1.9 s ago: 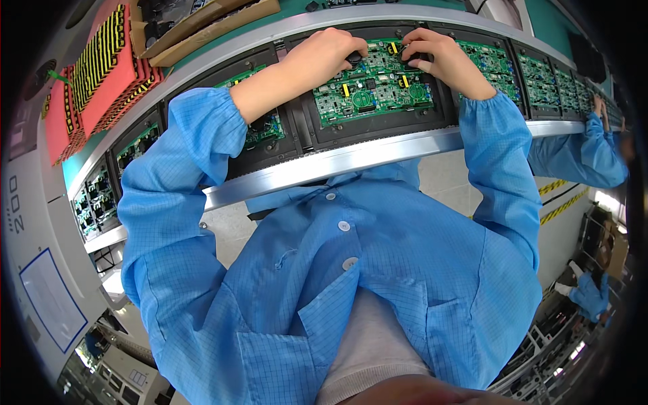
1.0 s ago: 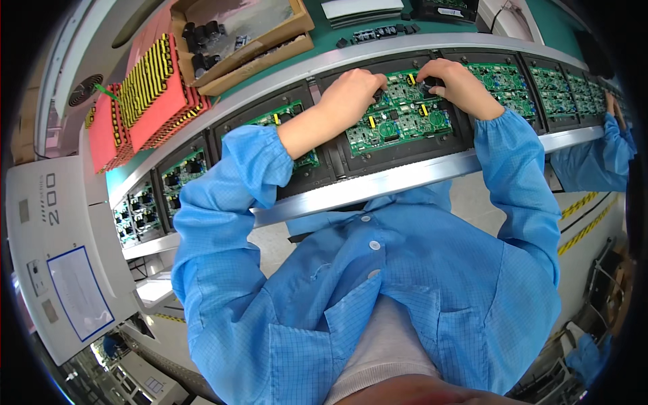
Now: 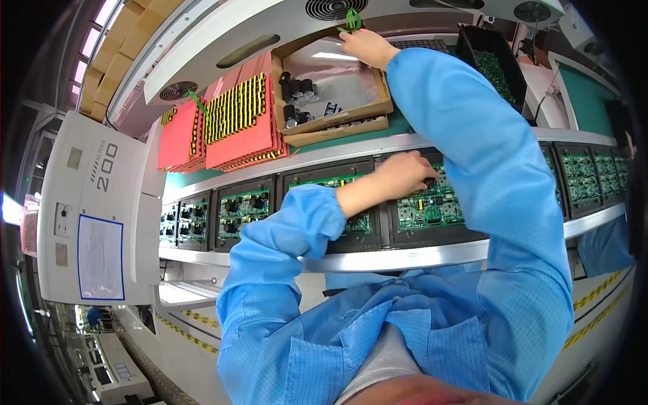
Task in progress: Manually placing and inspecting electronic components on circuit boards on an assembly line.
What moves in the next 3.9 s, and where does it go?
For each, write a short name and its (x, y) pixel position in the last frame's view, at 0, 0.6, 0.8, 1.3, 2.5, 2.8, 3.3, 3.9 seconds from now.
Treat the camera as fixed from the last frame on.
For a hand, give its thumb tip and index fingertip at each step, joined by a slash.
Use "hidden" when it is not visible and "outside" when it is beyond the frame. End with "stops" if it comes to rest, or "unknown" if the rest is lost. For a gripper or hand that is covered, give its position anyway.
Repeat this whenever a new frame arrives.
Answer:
black cylindrical capacitor: hidden (511, 184) (519, 214) (484, 201) (475, 207) (474, 204) (472, 207) hidden
black cylindrical capacitor: hidden (371, 61) (372, 62) hidden (429, 216) (429, 210) (429, 212) (421, 210)
left hand: (425, 174)/(431, 171) (363, 67)/(366, 50) (375, 69)/(370, 52) (370, 57)/(368, 41) (422, 215)/(434, 208) (422, 212)/(433, 204) (425, 212)/(436, 205) (408, 182)/(414, 176)
right hand: (357, 50)/(350, 46) (514, 192)/(514, 182) (517, 226)/(522, 207) (489, 208)/(487, 190) (473, 215)/(471, 200) (473, 213)/(470, 197) (471, 215)/(469, 199) (502, 95)/(500, 83)

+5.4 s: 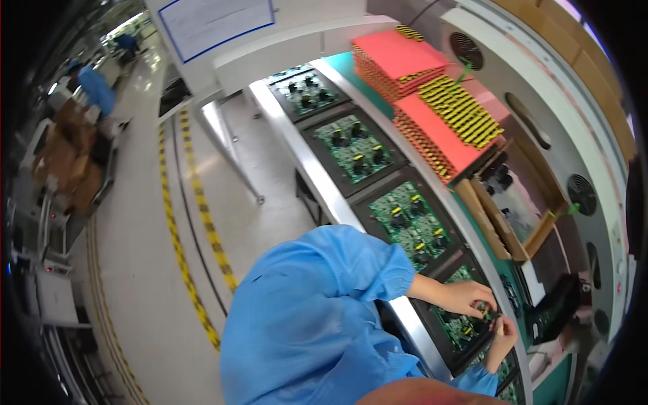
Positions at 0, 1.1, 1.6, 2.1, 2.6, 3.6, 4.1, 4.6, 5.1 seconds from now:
small green components: (497, 317) (503, 356) (487, 364) (485, 365) (485, 365) (484, 366) (482, 361) (485, 368) (488, 367)
small green components: (490, 311) (461, 289) (458, 283) (457, 286) (458, 288) (462, 293) (476, 338) (469, 337) hidden
left hand: (478, 316)/(491, 310) (457, 289)/(463, 287) (454, 281)/(459, 279) (453, 283)/(459, 281) (455, 285)/(460, 283) (457, 290)/(462, 290) (475, 333)/(479, 333) (468, 329)/(469, 334) (468, 329)/(469, 329)
right hand: (503, 315)/(500, 316) (500, 361)/(503, 358) (483, 367)/(488, 363) (481, 369)/(487, 365) (481, 368)/(487, 364) (480, 367)/(486, 363) (480, 364)/(486, 362) (482, 370)/(486, 372) (485, 370)/(490, 370)

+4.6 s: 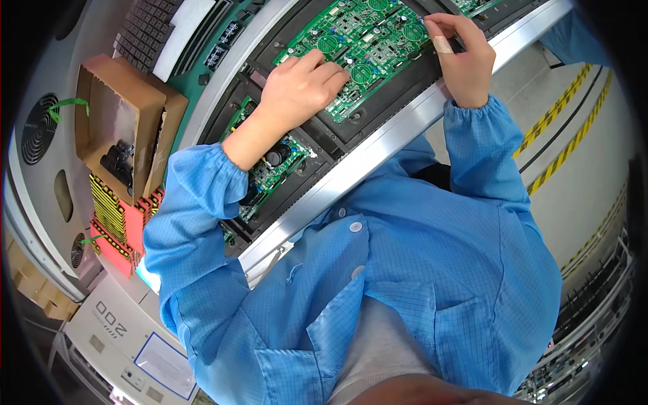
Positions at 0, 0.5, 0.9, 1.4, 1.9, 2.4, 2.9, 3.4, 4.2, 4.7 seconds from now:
small black box components: hidden hidden hidden hidden (175, 16) outside outside (410, 12) (407, 20) hidden
small black box components: hidden hidden hidden hidden (162, 43) (239, 24) (320, 22) (324, 24) (353, 50) (358, 50)
left hand: (331, 81)/(340, 76) (331, 79)/(330, 79) (341, 72)/(339, 72) (345, 67)/(343, 66) (178, 53)/(173, 39) (172, 33)/(163, 20) (317, 30)/(323, 15) (321, 35)/(322, 21) (343, 57)/(351, 43) (347, 56)/(354, 50)
right hand: (428, 26)/(432, 18) (427, 20)/(427, 11) (431, 21)/(431, 14) outside (185, 18)/(171, 16) outside outside (422, 16)/(408, 5) (417, 20)/(405, 11) (437, 30)/(429, 21)

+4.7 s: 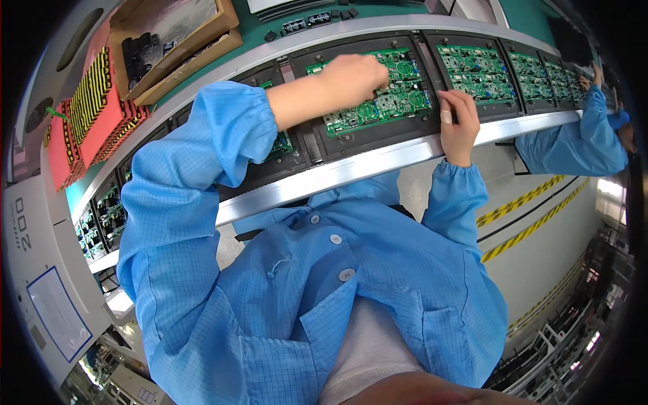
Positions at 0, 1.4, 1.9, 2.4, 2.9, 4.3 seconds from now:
yellow and black transformers: hidden hidden hidden (112, 82) (113, 58) (401, 56)
yellow and black transformers: hidden hidden hidden (100, 95) (109, 94) (344, 63)
left hand: (373, 88)/(380, 87) (261, 40)/(266, 33) (110, 93)/(107, 89) (109, 94)/(105, 93) (115, 96)/(109, 90) (345, 70)/(345, 60)
right hand: (440, 100)/(439, 92) (458, 79)/(458, 70) (123, 87)/(109, 86) (120, 84)/(114, 79) (121, 54)/(108, 51) (402, 56)/(397, 46)

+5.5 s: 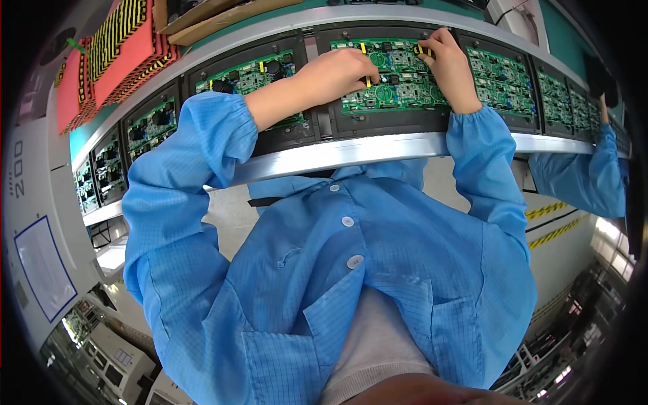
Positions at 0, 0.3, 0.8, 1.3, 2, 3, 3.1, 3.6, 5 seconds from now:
yellow and black transformers: (422, 50) (430, 50) (425, 80) (406, 82) stops
yellow and black transformers: (369, 81) (370, 80) (370, 83) (367, 84) hidden hidden hidden (342, 87) (342, 87)
black cylindrical capacitor: hidden hidden hidden hidden hidden outside outside (423, 51) (414, 54)
black cylindrical capacitor: hidden hidden hidden hidden outside outside outside (364, 44) (355, 56)
left hand: (365, 87)/(375, 79) (366, 86)/(375, 77) (369, 85)/(375, 78) (366, 87)/(373, 80) outside outside outside (373, 53)/(381, 50) (350, 68)/(356, 49)
right hand: (421, 54)/(422, 41) (431, 57)/(428, 42) (431, 88)/(429, 71) (436, 73)/(437, 63) outside outside outside (424, 60)/(421, 43) outside

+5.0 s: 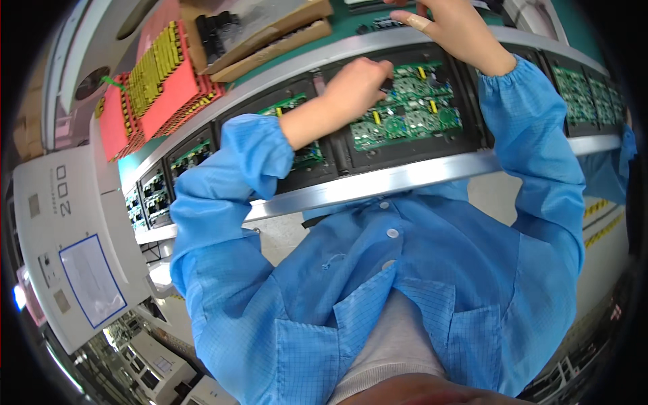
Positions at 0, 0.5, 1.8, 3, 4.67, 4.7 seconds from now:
black cylindrical capacitor: hidden hidden (454, 115) (469, 89) hidden hidden
left hand: (384, 96)/(387, 77) (259, 40)/(255, 21) (395, 128)/(403, 111) (407, 93)/(413, 90) (381, 78)/(387, 77) (382, 77)/(388, 77)
right hand: (398, 15)/outside (244, 9)/(235, 1) (457, 125)/(452, 106) (462, 96)/(462, 80) outside outside

